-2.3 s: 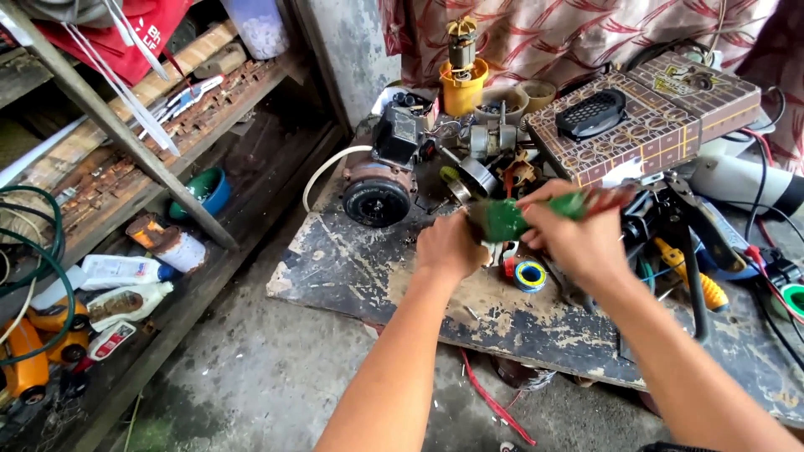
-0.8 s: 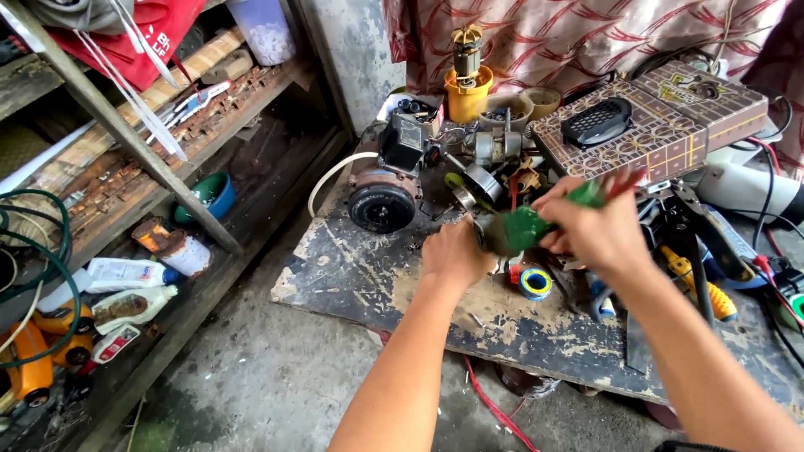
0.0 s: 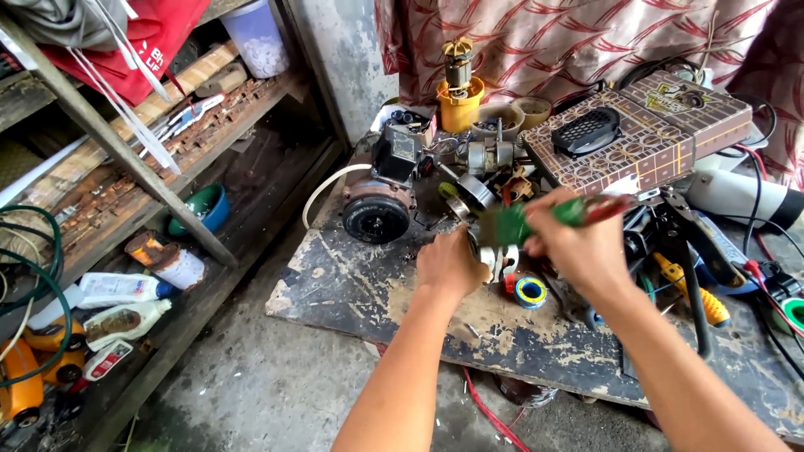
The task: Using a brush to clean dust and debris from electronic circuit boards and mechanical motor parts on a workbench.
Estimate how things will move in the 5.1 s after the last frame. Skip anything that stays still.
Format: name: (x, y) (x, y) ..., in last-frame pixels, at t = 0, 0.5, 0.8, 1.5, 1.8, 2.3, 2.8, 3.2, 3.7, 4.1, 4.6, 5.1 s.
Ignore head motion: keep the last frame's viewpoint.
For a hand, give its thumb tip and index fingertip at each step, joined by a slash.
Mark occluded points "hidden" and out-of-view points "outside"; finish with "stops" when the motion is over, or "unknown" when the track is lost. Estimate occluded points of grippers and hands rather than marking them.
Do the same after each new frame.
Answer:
green paintbrush with red handle tip: (553, 217) (563, 209) (570, 209) (555, 224) (549, 223) (565, 210) (562, 216) (563, 201) (554, 214) (560, 198) (561, 213) (547, 221)
right hand: (535, 217)/(527, 216) (544, 208)/(532, 210) (551, 208)/(539, 205) (536, 228)/(530, 223) (531, 224)/(527, 224) (546, 206)/(543, 201) (544, 218)/(539, 220) (543, 202)/(534, 200) (536, 216)/(533, 220) (538, 199)/(532, 199) (542, 212)/(535, 216) (531, 225)/(525, 223)

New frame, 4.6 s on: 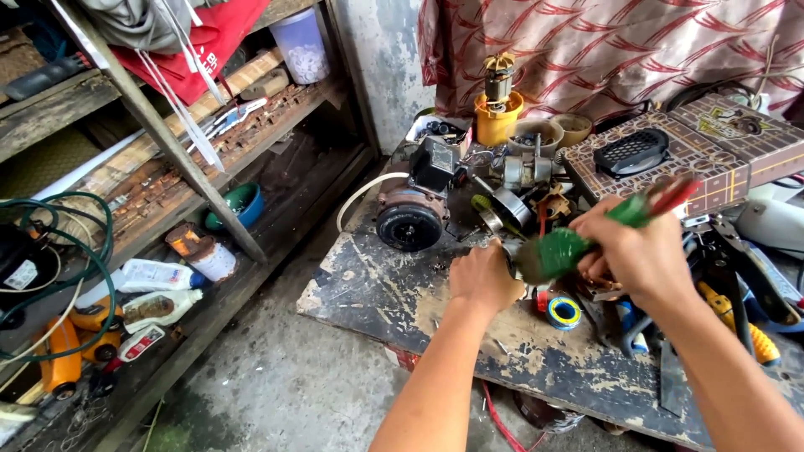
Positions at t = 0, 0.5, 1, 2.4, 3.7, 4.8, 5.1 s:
green paintbrush with red handle tip: (603, 231) (588, 238) (596, 223) (618, 248) (611, 229) (639, 251) (664, 247)
left hand: (516, 274)/(501, 267) (513, 283)/(499, 260) (516, 285)/(501, 255) (508, 278)/(497, 259) (509, 282)/(497, 259) (509, 282)/(492, 253) (510, 279)/(490, 246)
right hand: (583, 229)/(575, 232) (571, 241)/(565, 239) (577, 224)/(568, 219) (598, 245)/(581, 243) (595, 226)/(583, 221) (617, 245)/(606, 234) (645, 239)/(631, 227)

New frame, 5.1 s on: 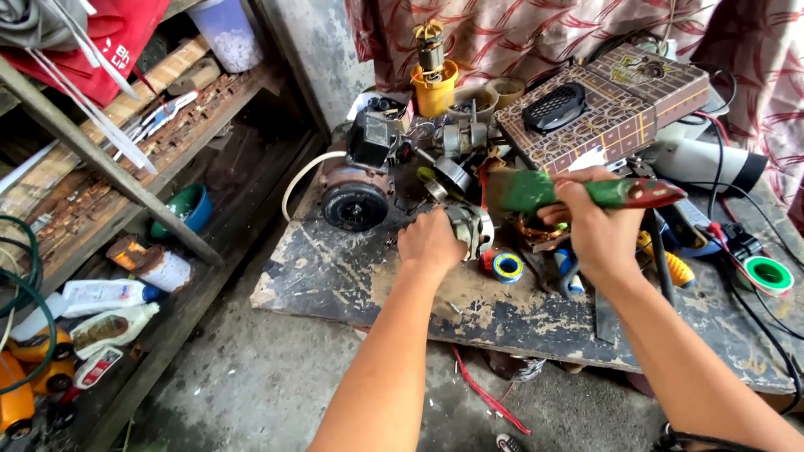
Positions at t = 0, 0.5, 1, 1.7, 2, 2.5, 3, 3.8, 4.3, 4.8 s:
green paintbrush with red handle tip: (580, 193) (538, 221) (573, 197) (570, 192) (568, 200) (553, 210) (561, 204) (564, 191) (546, 216) (570, 200)
left hand: (456, 245)/(436, 216) (455, 249)/(434, 214) (458, 247)/(438, 217) (458, 246)/(448, 231) (456, 244)/(442, 221) (459, 244)/(445, 228) (459, 246)/(444, 223) stops
right hand: (564, 188)/(552, 179) (525, 221)/(513, 214) (559, 195)/(551, 186) (552, 189)/(551, 188) (558, 191)/(557, 187) (532, 208)/(526, 206) (548, 202)/(539, 196) (552, 187)/(543, 178) (532, 212)/(528, 205) (560, 195)/(552, 189)

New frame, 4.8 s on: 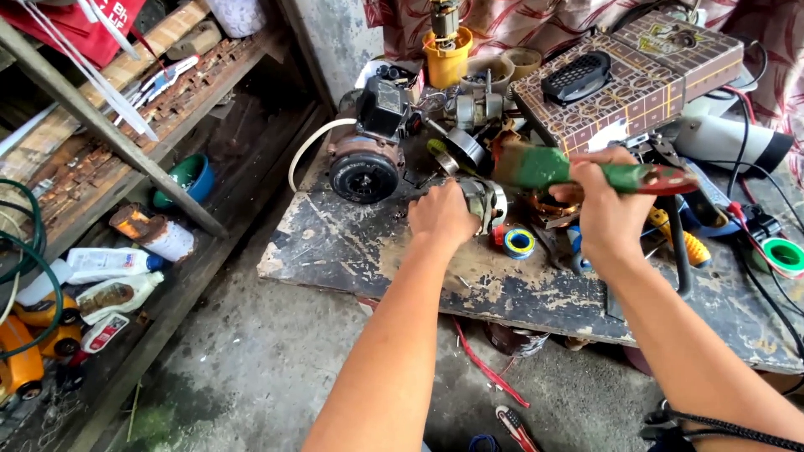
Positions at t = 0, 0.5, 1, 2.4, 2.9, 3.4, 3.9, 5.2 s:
green paintbrush with red handle tip: (590, 173) (565, 198) (593, 187) (588, 181) (575, 182) (573, 190) (585, 167) (585, 180)
right hand: (580, 169)/(572, 162) (544, 193)/(537, 186) (581, 182)/(573, 177) (572, 176)/(564, 171) (553, 177)/(542, 172) (554, 189)/(548, 183) (567, 162)/(558, 155) (568, 178)/(561, 171)

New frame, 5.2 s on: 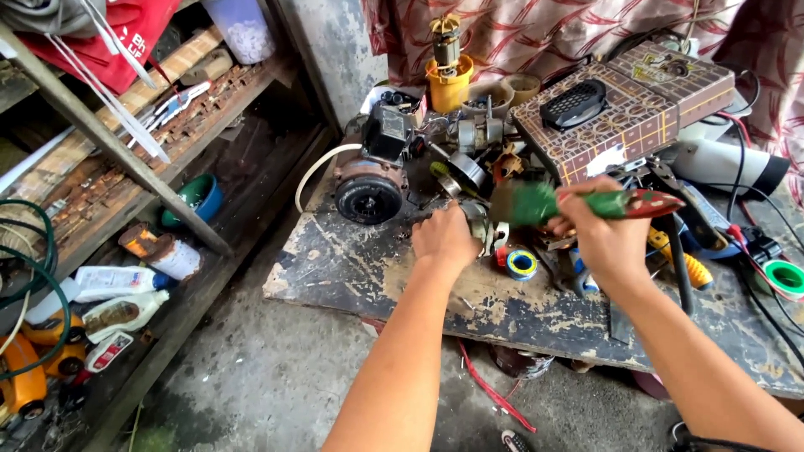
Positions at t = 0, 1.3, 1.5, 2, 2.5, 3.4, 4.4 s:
green paintbrush with red handle tip: (583, 203) (562, 215) (580, 198) (550, 210) (555, 193) (545, 197) (552, 191)
right hand: (566, 201)/(559, 194) (548, 213)/(542, 207) (561, 191)/(553, 183) (532, 212)/(526, 204) (539, 190)/(531, 188) (528, 194)/(521, 197) (534, 191)/(522, 191)

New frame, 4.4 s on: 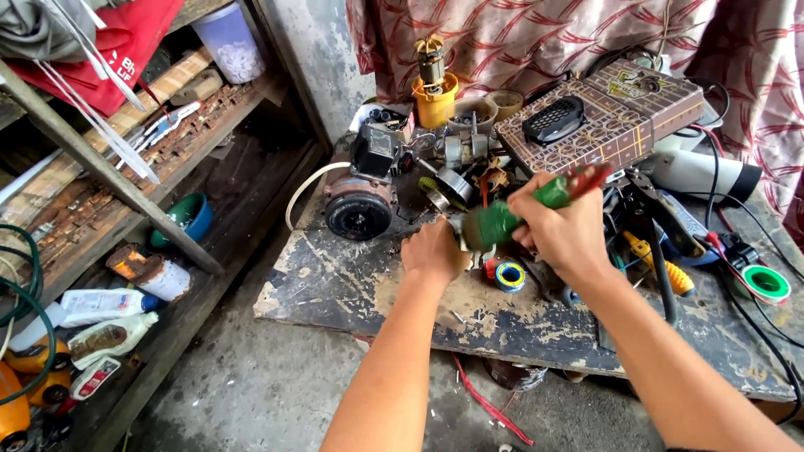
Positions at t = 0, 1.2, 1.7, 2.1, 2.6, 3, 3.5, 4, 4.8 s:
green paintbrush with red handle tip: (534, 206) (541, 209) (539, 210) (538, 226) (559, 210) (542, 219) (560, 208) (541, 218) (556, 216)
right hand: (517, 205)/(505, 206) (529, 207)/(519, 206) (518, 209)/(509, 204) (525, 227)/(517, 220) (541, 206)/(530, 201) (520, 217)/(513, 210) (546, 207)/(537, 204) (524, 217)/(516, 212) (540, 215)/(530, 210)

